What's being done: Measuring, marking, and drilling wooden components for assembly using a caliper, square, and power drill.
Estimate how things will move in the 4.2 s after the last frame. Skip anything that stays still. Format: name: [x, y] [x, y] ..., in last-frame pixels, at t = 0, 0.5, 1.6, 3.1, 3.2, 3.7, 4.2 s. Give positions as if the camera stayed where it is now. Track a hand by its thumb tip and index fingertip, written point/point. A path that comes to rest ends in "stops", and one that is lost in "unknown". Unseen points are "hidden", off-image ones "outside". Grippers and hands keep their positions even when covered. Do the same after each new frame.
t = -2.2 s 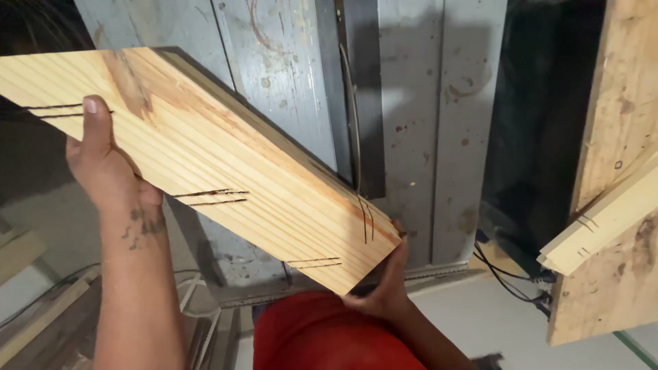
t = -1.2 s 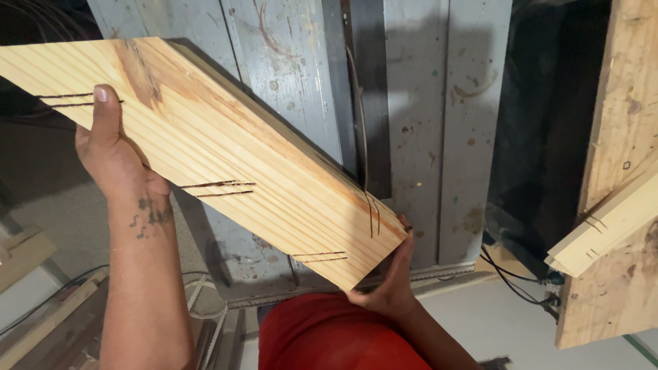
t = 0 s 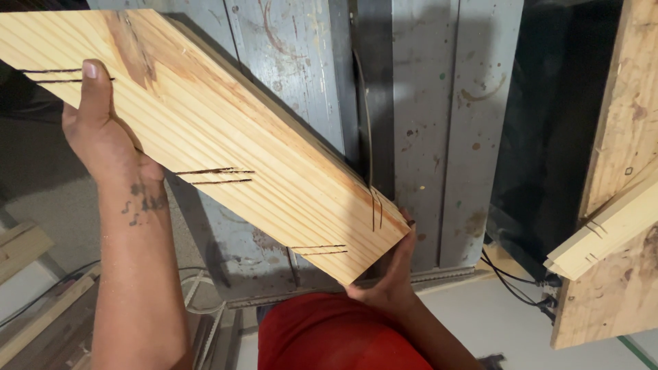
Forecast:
stack of angle-cut pine boards with saw slots: [210, 134] [210, 127] [210, 122] [218, 176] [213, 171] [206, 160] [209, 153]
left hand: [97, 68]/[89, 57] [92, 60]/[88, 63] [89, 52]/[78, 38] [114, 123]/[108, 121] [107, 118]/[103, 109] [92, 107]/[88, 92] [98, 100]/[96, 81]
right hand: [343, 278]/[399, 209] [346, 278]/[399, 206] [349, 274]/[396, 202] [343, 303]/[400, 237] [338, 301]/[396, 237] [337, 293]/[398, 227] [339, 291]/[398, 226]

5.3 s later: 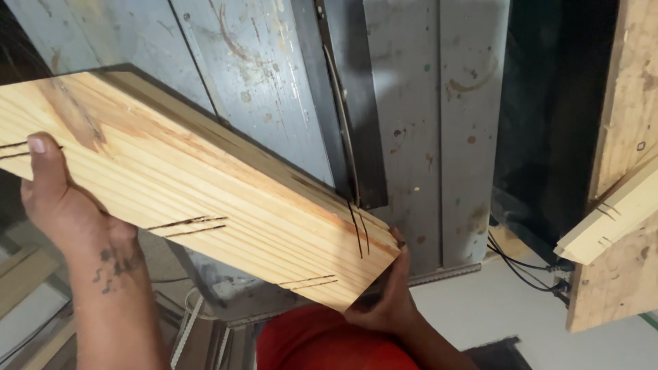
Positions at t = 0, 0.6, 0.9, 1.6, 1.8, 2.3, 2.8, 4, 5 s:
stack of angle-cut pine boards with saw slots: [180, 183] [183, 182] [182, 182] [184, 179] [183, 178] [181, 178] [182, 178] [176, 170] [176, 168]
left hand: [43, 138]/[44, 114] [46, 140]/[24, 129] [47, 136]/[42, 116] [55, 136]/[66, 105] [56, 137]/[66, 108] [52, 134]/[62, 105] [54, 136]/[62, 107] [36, 130]/[46, 96] [33, 130]/[46, 95]
right hand: [340, 312]/[400, 230] [341, 309]/[394, 229] [342, 305]/[397, 229] [340, 303]/[397, 227] [340, 302]/[399, 226] [339, 306]/[399, 229] [343, 305]/[395, 227] [337, 299]/[394, 221] [338, 296]/[393, 221]

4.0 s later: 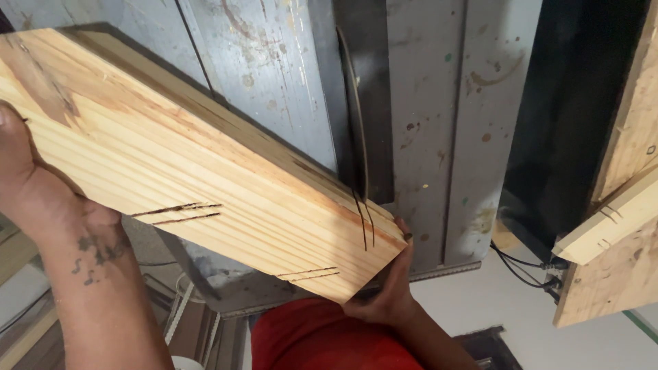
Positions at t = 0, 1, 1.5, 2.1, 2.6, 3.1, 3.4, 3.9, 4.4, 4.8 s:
stack of angle-cut pine boards with saw slots: [173, 161] [172, 160] [169, 154] [169, 147] [163, 163] [166, 161] [164, 159] [161, 152] [158, 144] [157, 142]
left hand: [10, 113]/[22, 72] [6, 113]/[21, 71] [6, 102]/[25, 64] outside/[26, 57] outside outside outside outside outside outside
right hand: [339, 298]/[401, 220] [340, 295]/[400, 220] [337, 297]/[399, 220] [336, 296]/[398, 218] [338, 306]/[399, 225] [334, 296]/[402, 227] [338, 296]/[395, 226] [332, 291]/[400, 223] [333, 286]/[403, 220] [332, 284]/[413, 221]

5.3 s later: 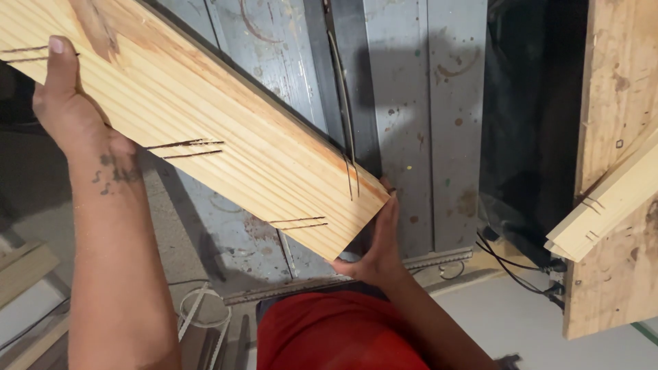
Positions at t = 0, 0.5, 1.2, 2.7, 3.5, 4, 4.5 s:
stack of angle-cut pine boards with saw slots: [183, 107] [181, 104] [191, 140] [288, 273] [276, 284] [323, 344] outside
left hand: [64, 42]/[68, 33] [61, 38]/[53, 23] [83, 79]/[80, 74] [248, 273]/[312, 295] [263, 306]/[309, 304] outside/[282, 325] outside
right hand: [329, 259]/[392, 194] [326, 256]/[392, 193] [331, 275]/[395, 215] [330, 257]/[321, 243] [381, 323]/[360, 292] outside outside

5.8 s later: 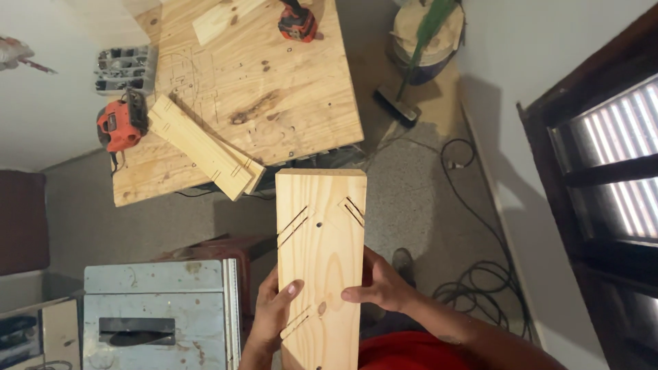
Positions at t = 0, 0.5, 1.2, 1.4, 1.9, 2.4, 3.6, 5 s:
stack of angle-cut pine boards with saw slots: [320, 291] [318, 295] [321, 297] [320, 294] [314, 289] [310, 284] [330, 255] [317, 73]
left hand: [299, 282]/[302, 258] [295, 285]/[300, 262] [296, 289]/[301, 265] [295, 287]/[302, 262] [289, 281]/[297, 258] [286, 274]/[296, 254] [312, 244]/[270, 208] [315, 114]/[319, 63]
right hand: [343, 293]/[331, 248] [339, 297]/[326, 253] [339, 302]/[325, 258] [339, 299]/[325, 255] [332, 295]/[320, 252] [325, 289]/[316, 248] [351, 260]/[345, 231] [329, 72]/[347, 78]

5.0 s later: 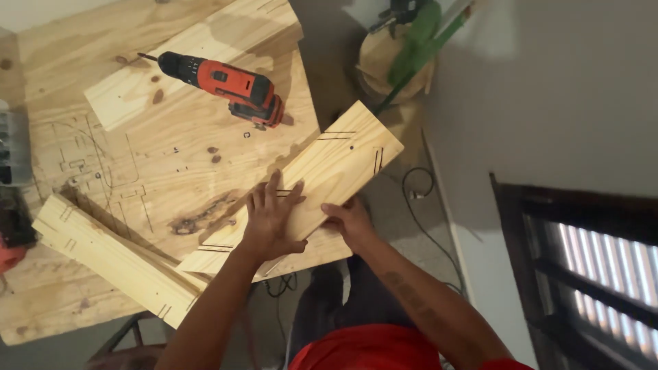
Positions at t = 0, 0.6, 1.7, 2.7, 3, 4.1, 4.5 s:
stack of angle-cut pine boards with saw slots: [298, 193] [307, 194] [310, 182] [304, 197] [299, 200] [304, 191] [305, 191]
left hand: [300, 248]/[300, 183] [310, 244]/[309, 185] [329, 224]/[307, 177] [328, 232]/[305, 186] [329, 233]/[304, 187] [327, 228]/[305, 182] [330, 226]/[307, 182]
right hand: [318, 202]/[333, 188] [417, 145]/[402, 145] [380, 145]/[382, 121] [453, 315]/[453, 311] [462, 320]/[467, 318] [386, 124]/[381, 114] [387, 124]/[377, 113]

